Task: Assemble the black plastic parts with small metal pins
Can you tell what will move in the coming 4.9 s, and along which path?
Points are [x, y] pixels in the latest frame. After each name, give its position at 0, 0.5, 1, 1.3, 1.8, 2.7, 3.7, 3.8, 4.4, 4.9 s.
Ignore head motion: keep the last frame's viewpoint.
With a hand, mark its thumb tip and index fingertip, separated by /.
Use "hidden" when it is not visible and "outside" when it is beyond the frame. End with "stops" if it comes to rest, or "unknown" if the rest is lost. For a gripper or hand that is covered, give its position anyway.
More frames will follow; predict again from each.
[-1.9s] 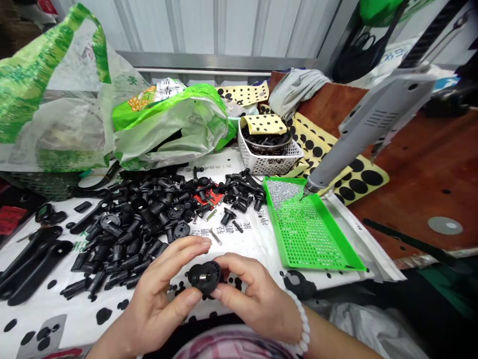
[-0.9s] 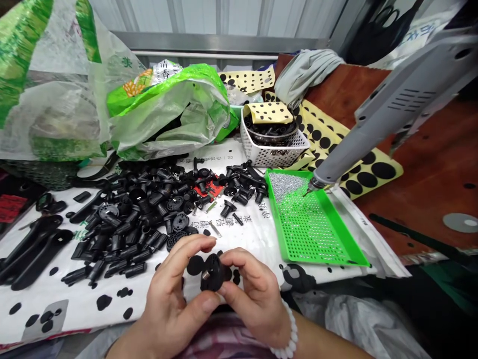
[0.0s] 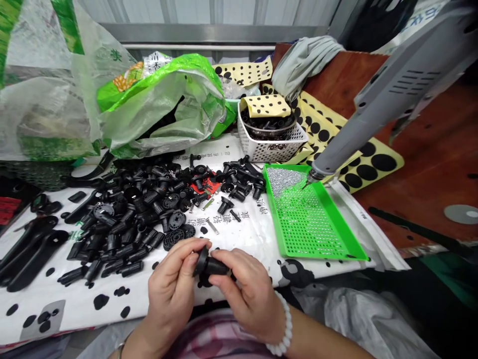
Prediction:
round black plastic disc with metal pin: [202, 262] [205, 255] [210, 257] [210, 258] [211, 251] [230, 249] [231, 264] [233, 261] [237, 279] [233, 262]
black plastic cylindrical sleeve: [217, 266] [220, 258] [224, 263] [221, 264] [222, 253] hidden [217, 262] stops
left hand: [191, 257]/[203, 246] [199, 248]/[204, 240] [205, 253]/[212, 241] [203, 256]/[211, 243] [203, 248]/[211, 236] [238, 272]/[233, 238] [220, 271]/[229, 242] [222, 271]/[229, 240] [233, 302]/[240, 258] [229, 275]/[236, 250]
right hand: [215, 279]/[207, 262] [220, 263]/[214, 256] [225, 271]/[219, 255] [227, 255]/[222, 280] [226, 253]/[221, 263] [229, 265]/[221, 259] [243, 265]/[236, 263] [244, 264]/[236, 262] [249, 277]/[238, 277] [246, 264]/[237, 265]

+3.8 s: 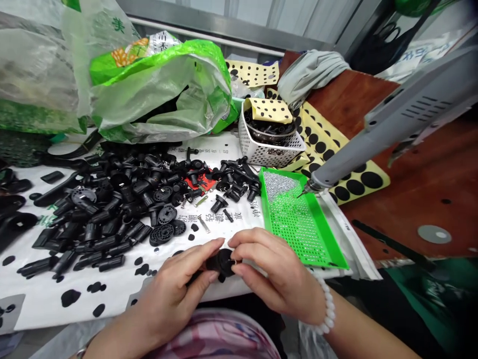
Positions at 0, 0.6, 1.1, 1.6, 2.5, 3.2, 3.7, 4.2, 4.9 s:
round black plastic disc with metal pin: [225, 262] [228, 282] [224, 264] [226, 277] [222, 276] [221, 261] [236, 246] [239, 236] [226, 255]
black plastic cylindrical sleeve: [211, 262] [212, 264] [212, 265] [211, 274] [210, 275] [208, 263] [203, 254] [204, 244] [206, 232]
thin black rod with coil spring: hidden hidden hidden hidden hidden hidden [222, 250] [224, 239] [212, 253]
left hand: [211, 272]/[222, 240] [221, 305]/[232, 260] [218, 276]/[228, 251] [213, 275]/[219, 268] [211, 274]/[209, 270] [215, 264]/[212, 257] [207, 256]/[206, 250] [214, 247]/[216, 231] [209, 250]/[210, 248]
right hand: [237, 267]/[230, 265] [242, 280]/[230, 280] [238, 267]/[229, 267] [244, 279]/[231, 275] [233, 281]/[224, 277] [225, 280]/[222, 253] [240, 264]/[240, 242] [239, 251]/[240, 234] [224, 274]/[223, 237]

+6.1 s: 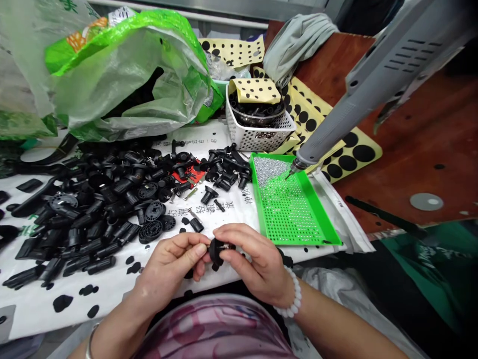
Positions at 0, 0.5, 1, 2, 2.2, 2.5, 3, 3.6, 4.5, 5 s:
round black plastic disc with metal pin: [216, 252] [216, 239] [226, 223] [225, 217] stops
black plastic cylindrical sleeve: [196, 224] [196, 224] [196, 224] [200, 225] [203, 232] [205, 246] [205, 255] [197, 284] [202, 262] [193, 260]
thin black rod with coil spring: [208, 248] [207, 239] [179, 227] [220, 251] [219, 239] [217, 246] hidden hidden hidden hidden
left hand: [205, 243]/[208, 244] [203, 238]/[206, 235] [177, 233]/[173, 220] [195, 227]/[206, 219] [196, 236]/[207, 224] [203, 251]/[212, 241] [199, 260]/[208, 248] [195, 286]/[204, 284] [194, 271]/[204, 258] [187, 262]/[195, 256]
right hand: [227, 250]/[215, 234] [226, 237]/[220, 239] [234, 220]/[231, 224] [232, 255]/[224, 250] [233, 245]/[224, 244] [223, 251]/[213, 246] [216, 254]/[212, 261] [210, 290]/[202, 290] [213, 259]/[216, 273] [205, 268]/[200, 247]

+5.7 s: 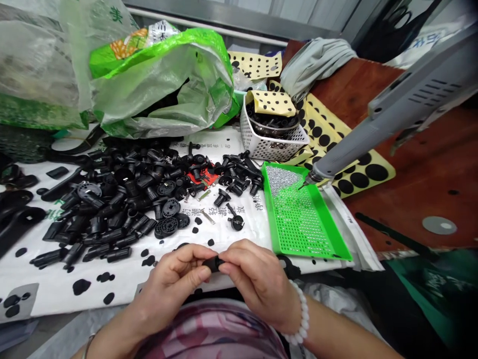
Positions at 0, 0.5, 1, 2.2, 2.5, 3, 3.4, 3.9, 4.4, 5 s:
black plastic cylindrical sleeve: [212, 264] [211, 263] [212, 265] [190, 259] [197, 259] [197, 264] [199, 264] [197, 268] [202, 272] [176, 244]
left hand: [211, 265]/[215, 259] [204, 268]/[213, 257] [202, 272]/[212, 260] [184, 259]/[198, 256] [191, 262]/[202, 256] [192, 265]/[202, 260] [193, 264]/[204, 259] [196, 274]/[198, 264] [199, 277]/[205, 266] [170, 243]/[182, 239]
right hand: [228, 265]/[218, 263] [226, 264]/[224, 275] [223, 262]/[228, 284] [199, 254]/[193, 257] [204, 254]/[199, 260] [204, 265]/[204, 268] [202, 269]/[202, 275] [210, 269]/[211, 279] [207, 274]/[215, 279] [240, 229]/[240, 217]

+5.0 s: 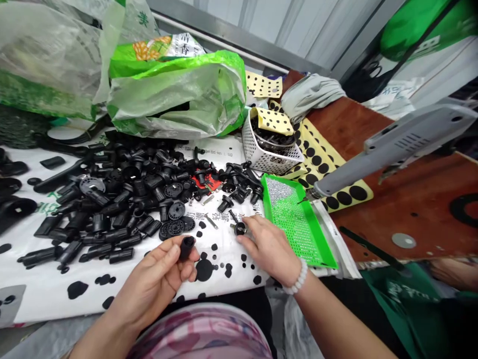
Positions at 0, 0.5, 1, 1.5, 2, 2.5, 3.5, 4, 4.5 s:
round black plastic disc with metal pin: [240, 228] [236, 232] [233, 236] [237, 244] [223, 251] [212, 250] [212, 263] [238, 258] [239, 294]
black plastic cylindrical sleeve: [187, 247] [190, 251] [195, 254] [197, 252] [201, 245] [194, 245] [195, 253] [206, 266] [217, 295]
left hand: [182, 246]/[191, 242] [185, 252]/[195, 246] [190, 253]/[201, 248] [195, 259]/[202, 244] [208, 248]/[208, 236] [206, 250]/[199, 235] [209, 260]/[207, 240] [217, 272]/[224, 249] [229, 322]/[238, 309]
right hand: [241, 235]/[241, 224] [240, 236]/[233, 222] [235, 242]/[224, 242] [241, 237]/[238, 238] [230, 249]/[226, 246] [215, 265]/[220, 242] [223, 265]/[216, 258] [252, 259]/[245, 253] [262, 297]/[243, 289]

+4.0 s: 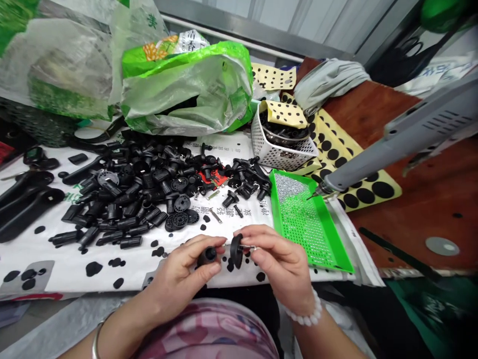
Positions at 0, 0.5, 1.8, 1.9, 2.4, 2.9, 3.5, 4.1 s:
round black plastic disc with metal pin: [237, 250] [235, 285] [229, 266] [228, 270] [231, 269] [230, 265] [228, 258] [224, 251]
black plastic cylindrical sleeve: [207, 257] [213, 284] [215, 261] [215, 262] [221, 261] [220, 261] [216, 256] [213, 254]
left hand: [218, 264]/[226, 242] [223, 312]/[236, 302] [226, 264]/[221, 262] [228, 263]/[225, 262] [220, 254]/[226, 256] [218, 258]/[218, 261] [217, 253]/[218, 253] [215, 255]/[215, 252]
right hand: [251, 253]/[244, 245] [256, 289]/[239, 280] [241, 285]/[233, 254] [234, 289]/[228, 255] [233, 290]/[230, 252] [232, 282]/[226, 250] [224, 281]/[221, 241] [220, 265]/[227, 260]

